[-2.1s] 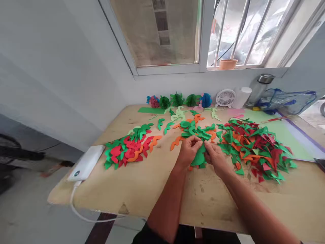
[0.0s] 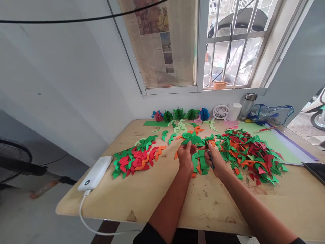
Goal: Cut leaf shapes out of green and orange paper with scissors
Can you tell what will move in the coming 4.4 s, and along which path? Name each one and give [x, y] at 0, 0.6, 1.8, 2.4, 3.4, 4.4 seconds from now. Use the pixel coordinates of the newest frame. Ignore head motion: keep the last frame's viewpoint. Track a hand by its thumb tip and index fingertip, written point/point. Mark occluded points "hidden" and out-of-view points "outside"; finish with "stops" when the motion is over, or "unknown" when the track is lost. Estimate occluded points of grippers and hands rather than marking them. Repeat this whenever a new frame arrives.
small black scissors: [209, 153] [210, 149] [205, 158] [201, 158] [201, 156] [201, 155]
green paper piece: [192, 140] [197, 144] [187, 145] [189, 146] stops
left hand: [193, 140]/[193, 146] [198, 146]/[198, 150] [191, 145]/[192, 154] [194, 146]/[195, 150] [199, 147]/[197, 154] [198, 147]/[197, 154]
right hand: [208, 143]/[204, 150] [204, 148]/[209, 154] [204, 151]/[199, 159] [200, 151]/[197, 161] [201, 150]/[200, 161] [200, 150]/[201, 161]

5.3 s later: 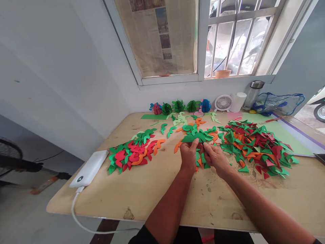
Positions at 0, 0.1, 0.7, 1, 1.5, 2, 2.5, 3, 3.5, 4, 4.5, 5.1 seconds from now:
green paper piece: [194, 138] [194, 138] [194, 138] [194, 138] [195, 137] [195, 136] [195, 136] [196, 134] [196, 134] stops

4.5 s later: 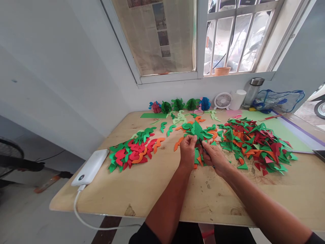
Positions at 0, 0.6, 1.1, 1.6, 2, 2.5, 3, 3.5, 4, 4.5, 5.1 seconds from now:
green paper piece: [198, 131] [198, 131] [198, 131] [200, 132] [200, 132] [201, 132] [202, 133] [203, 134] stops

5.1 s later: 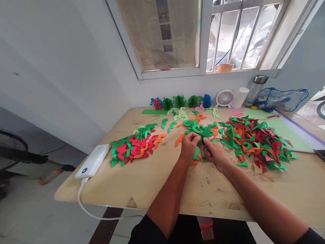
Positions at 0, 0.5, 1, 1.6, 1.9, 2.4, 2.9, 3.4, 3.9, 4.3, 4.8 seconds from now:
small black scissors: [204, 143] [204, 142] [204, 143] [204, 143] [205, 143] [211, 142] [220, 135] [218, 136] [212, 137] [213, 137] [221, 133]
green paper piece: [206, 131] [206, 132] [206, 131] [205, 132] [205, 131] [203, 131] [212, 129] [209, 132] [203, 138] stops
left hand: [202, 137]/[199, 140] [202, 137]/[199, 140] [201, 136]/[199, 141] [201, 137]/[199, 141] [202, 136]/[199, 141] [202, 135]/[199, 137] [195, 133]/[193, 136] [201, 134]/[201, 135] [204, 135]/[199, 139] [198, 134]/[193, 137] [198, 135]/[196, 138]
right hand: [202, 138]/[203, 150] [203, 137]/[203, 150] [202, 138]/[203, 150] [202, 138]/[204, 151] [203, 137]/[204, 150] [208, 134]/[207, 144] [210, 135]/[214, 138] [209, 136]/[212, 139] [203, 141]/[209, 144] [203, 140]/[211, 144] [211, 133]/[216, 139]

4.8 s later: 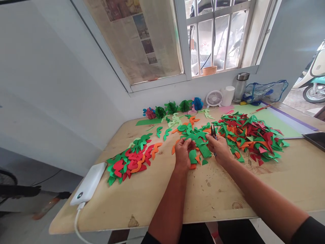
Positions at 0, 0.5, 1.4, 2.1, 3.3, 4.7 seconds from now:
small black scissors: [214, 133] [204, 144] [199, 144] [200, 143] [199, 143] [206, 136]
green paper piece: [196, 138] [191, 133] [195, 134] [196, 134] stops
right hand: [204, 134]/[210, 139] [201, 136]/[200, 146] [197, 139]/[199, 151] [197, 138]/[203, 151] [196, 138]/[203, 149] [198, 139]/[205, 144]

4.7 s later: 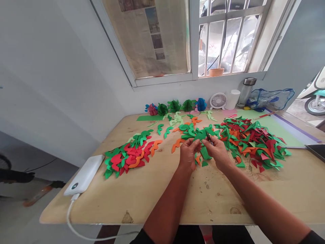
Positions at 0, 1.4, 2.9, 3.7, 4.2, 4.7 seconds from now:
small black scissors: [209, 138] [201, 145] stops
right hand: [201, 140]/[207, 145] [200, 140]/[204, 153] [198, 140]/[203, 152] [198, 141]/[206, 151] stops

